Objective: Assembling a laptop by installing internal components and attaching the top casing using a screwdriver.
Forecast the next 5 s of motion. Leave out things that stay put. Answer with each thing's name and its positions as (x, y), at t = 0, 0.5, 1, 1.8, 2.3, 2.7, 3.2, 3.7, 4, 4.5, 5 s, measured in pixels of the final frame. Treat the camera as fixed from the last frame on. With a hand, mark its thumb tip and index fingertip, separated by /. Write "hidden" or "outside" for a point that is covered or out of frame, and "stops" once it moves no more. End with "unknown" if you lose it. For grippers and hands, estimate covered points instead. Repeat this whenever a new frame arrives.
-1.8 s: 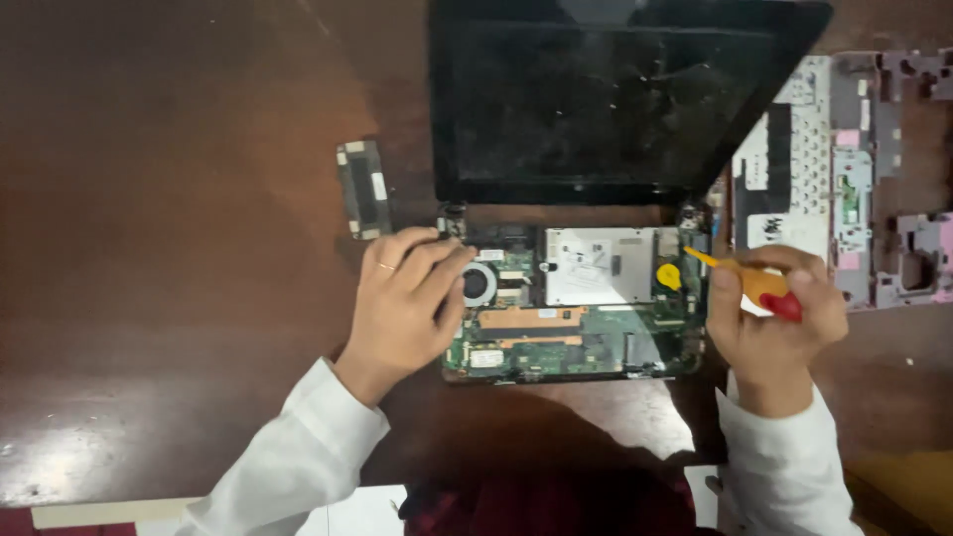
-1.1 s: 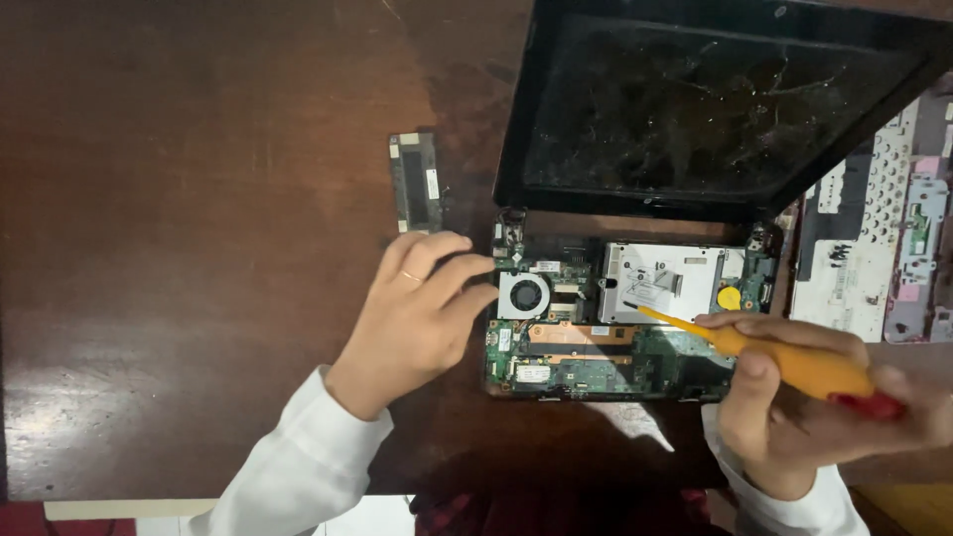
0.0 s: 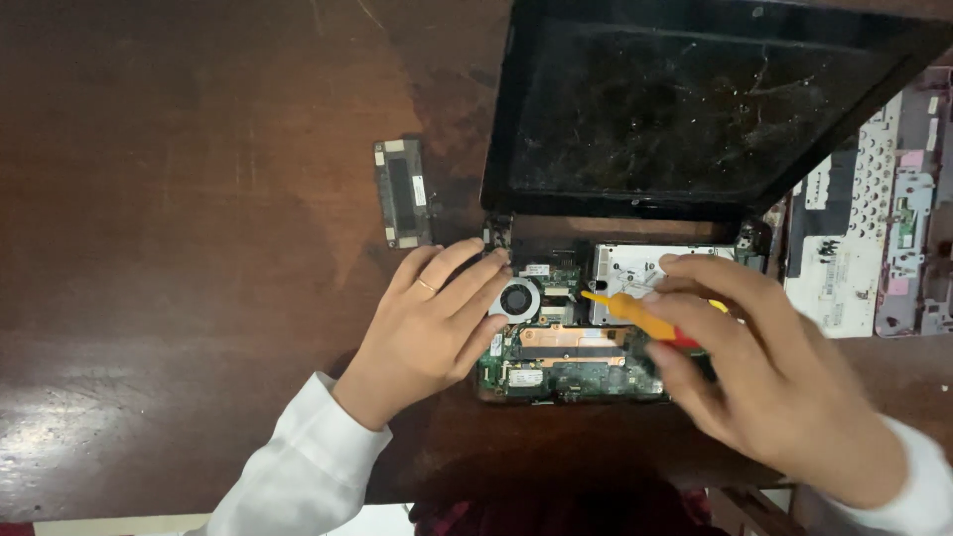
yellow screwdriver with red cap: (643, 317) (610, 304) (598, 299) (595, 297) (630, 315) (671, 308) (664, 311) (643, 305) (643, 306) (643, 294) (668, 276)
left hand: (508, 312)/(509, 272) (500, 304)/(508, 273) (540, 341)/(549, 281) (527, 336)/(554, 282) (510, 314)/(534, 274) (465, 297)/(498, 271) (471, 293)/(489, 277) (460, 281)/(487, 264) (479, 283)/(492, 261) (470, 285)/(493, 261) (463, 289)/(489, 256)
right hand: (650, 356)/(654, 299) (624, 331)/(668, 327) (690, 346)/(618, 305) (702, 331)/(629, 332) (629, 332)/(640, 311) (645, 308)/(710, 325) (631, 305)/(709, 308) (616, 306)/(686, 305) (613, 307)/(679, 304) (615, 299)/(669, 289) (633, 274)/(715, 266)

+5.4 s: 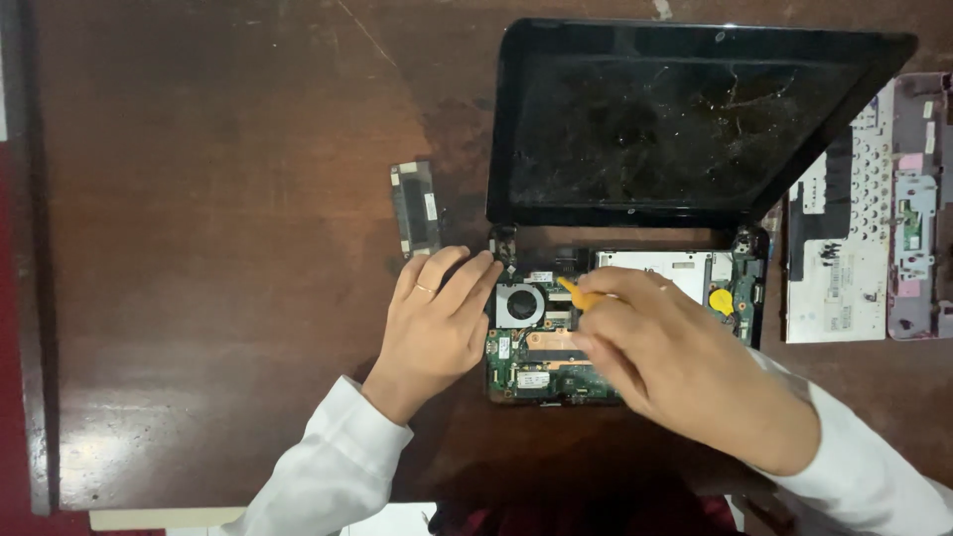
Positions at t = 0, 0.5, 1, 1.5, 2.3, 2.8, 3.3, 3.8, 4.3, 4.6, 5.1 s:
yellow screwdriver with red cap: (584, 299) (566, 312) (588, 302) (889, 390) (843, 515) (852, 522) (801, 510) (767, 482) (769, 425) (760, 430) (778, 435)
left hand: (477, 296)/(497, 263) (565, 321)/(570, 243) (564, 293)/(559, 311) (624, 402)/(639, 317) (628, 430)/(648, 328) (624, 435)/(645, 329) (619, 432)/(642, 329) (624, 437)/(644, 332) (643, 410)/(652, 304) (639, 403)/(650, 300) (627, 400)/(654, 300)
right hand: (584, 342)/(597, 330) (550, 332)/(563, 293) (554, 319)/(602, 288) (856, 380)/(929, 347) (795, 485)/outside (804, 487)/outside (759, 487)/outside (725, 449)/(800, 495) (773, 461)/(772, 437) (749, 433)/(751, 454) (715, 419)/(767, 436)

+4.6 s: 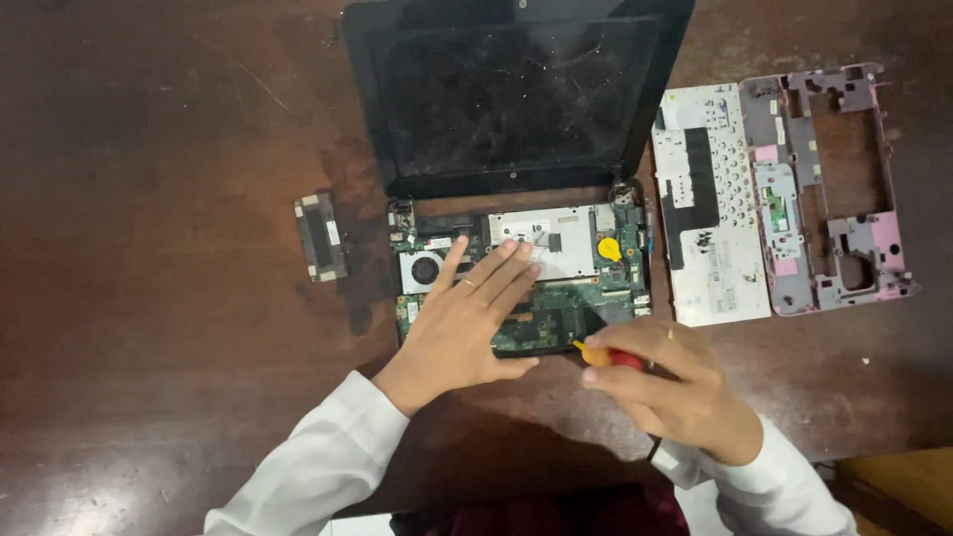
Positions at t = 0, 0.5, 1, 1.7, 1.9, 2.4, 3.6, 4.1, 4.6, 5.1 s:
yellow screwdriver with red cap: (603, 356) (620, 360) (637, 343) (627, 367) (621, 367) (625, 361) (609, 368) (608, 370) (625, 365) (625, 354)
left hand: (539, 363)/(537, 267) (532, 364)/(539, 266) (538, 364)/(538, 267) (538, 362)/(539, 266) (539, 363)/(540, 266) (539, 364)/(540, 266) (597, 368)/(605, 367) (611, 377)/(590, 352) (612, 402)/(600, 346) (578, 357)/(570, 328)
right hand: (603, 365)/(587, 371) (573, 352)/(606, 359) (594, 360)/(599, 338) (630, 414)/(613, 425) (634, 407)/(608, 396) (642, 400)/(613, 396) (605, 399)/(604, 389) (627, 422)/(602, 391) (624, 402)/(630, 375) (644, 389)/(651, 369)

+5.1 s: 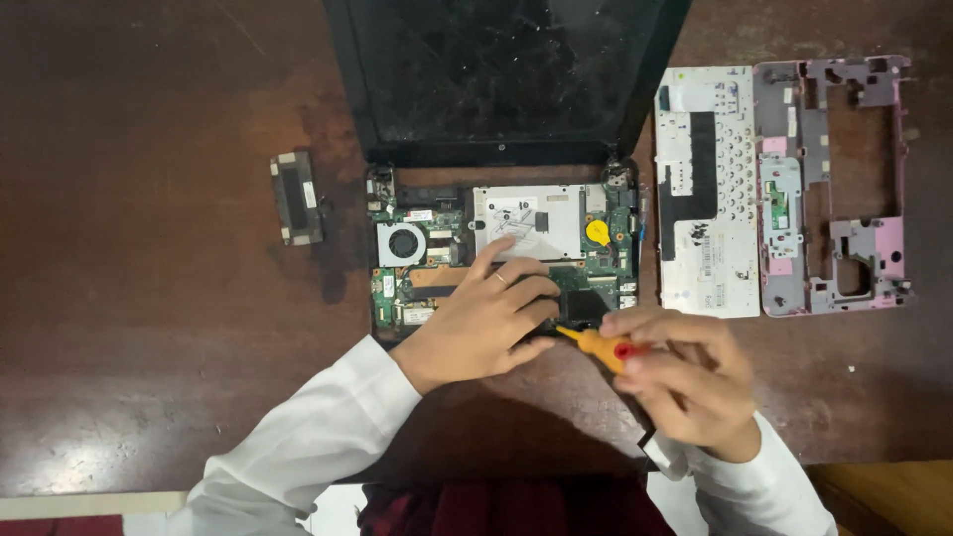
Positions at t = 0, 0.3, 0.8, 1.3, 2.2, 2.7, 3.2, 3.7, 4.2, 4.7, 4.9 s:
yellow screwdriver with red cap: (602, 347) (612, 338) (601, 347) (607, 340) (609, 352) (614, 350) (616, 346) (619, 337) (618, 345) (629, 352) (618, 349)
left hand: (556, 345)/(551, 315) (555, 342)/(553, 313) (553, 341)/(550, 317) (554, 342)/(552, 318) (553, 340)/(552, 317) (553, 342)/(553, 316) (554, 342)/(553, 317) (555, 345)/(558, 310) (547, 329)/(553, 319) (543, 318)/(551, 327) (537, 322)/(550, 326)
right hand: (618, 384)/(627, 364) (626, 382)/(640, 352) (616, 385)/(625, 360) (635, 367)/(637, 345) (623, 404)/(629, 378) (636, 378)/(642, 351) (636, 375)/(638, 352) (666, 362)/(659, 335) (655, 379)/(641, 367) (672, 368)/(654, 387) (645, 379)/(635, 383)

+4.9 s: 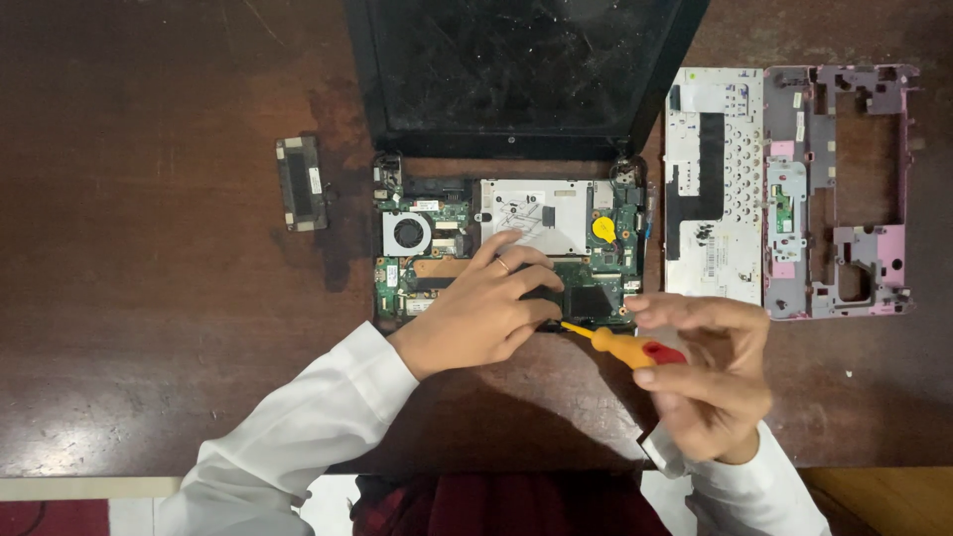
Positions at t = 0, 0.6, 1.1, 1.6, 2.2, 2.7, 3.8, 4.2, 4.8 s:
yellow screwdriver with red cap: (622, 345) (617, 334) (630, 343) (701, 339) (707, 320) (700, 327) (678, 340) (641, 331) (608, 344)
left hand: (540, 317)/(552, 321) (552, 328)/(551, 322) (558, 313)/(552, 316) (557, 312)/(554, 305) (549, 311)/(529, 298) (546, 311)/(510, 307) (575, 381)/(576, 290) (568, 366)/(566, 295) (565, 361)/(567, 295)
right hand: (648, 376)/(639, 379) (627, 363)/(644, 340) (661, 365)/(660, 371) (750, 373)/(807, 365) (772, 342)/(824, 326) (763, 350)/(820, 331) (649, 331)/(747, 342) (612, 330)/(681, 318) (593, 362)/(629, 346)

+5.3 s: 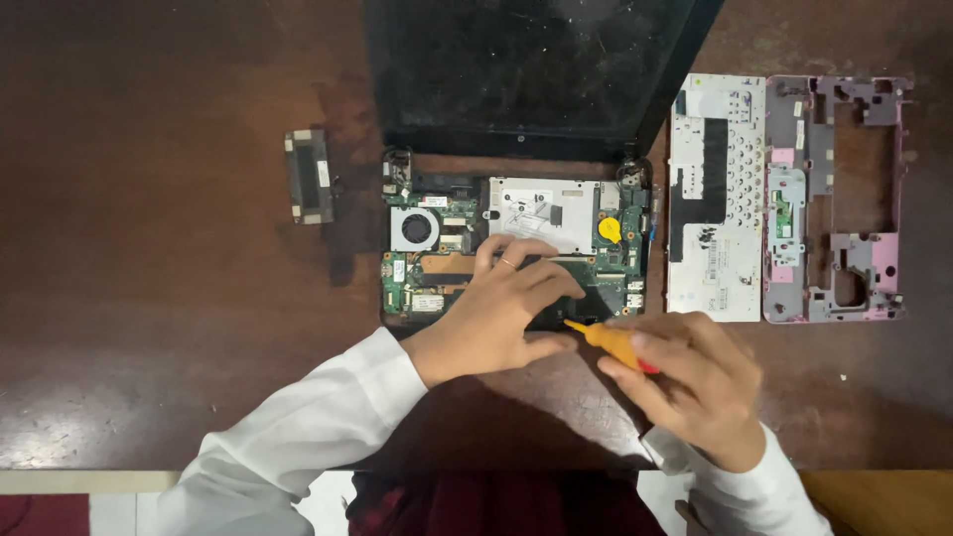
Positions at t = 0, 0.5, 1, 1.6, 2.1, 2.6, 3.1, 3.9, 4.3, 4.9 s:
yellow screwdriver with red cap: (614, 342) (611, 345) (598, 336) (606, 337) (602, 332) (612, 342) (593, 344) (610, 344) (610, 334) (595, 342)
left hand: (575, 352)/(579, 294) (585, 368)/(590, 326) (580, 335)/(600, 323) (592, 364)/(600, 296) (586, 338)/(600, 324) (592, 359)/(622, 323) (568, 337)/(595, 342) (544, 285)/(550, 224) stops
right hand: (601, 362)/(634, 337) (574, 313)/(639, 358) (627, 401)/(572, 352) (554, 356)/(657, 370) (614, 411)/(583, 328) (575, 364)/(667, 356) (627, 403)/(580, 352) (579, 406)/(616, 333) (614, 355)/(633, 335) (583, 416)/(623, 382)

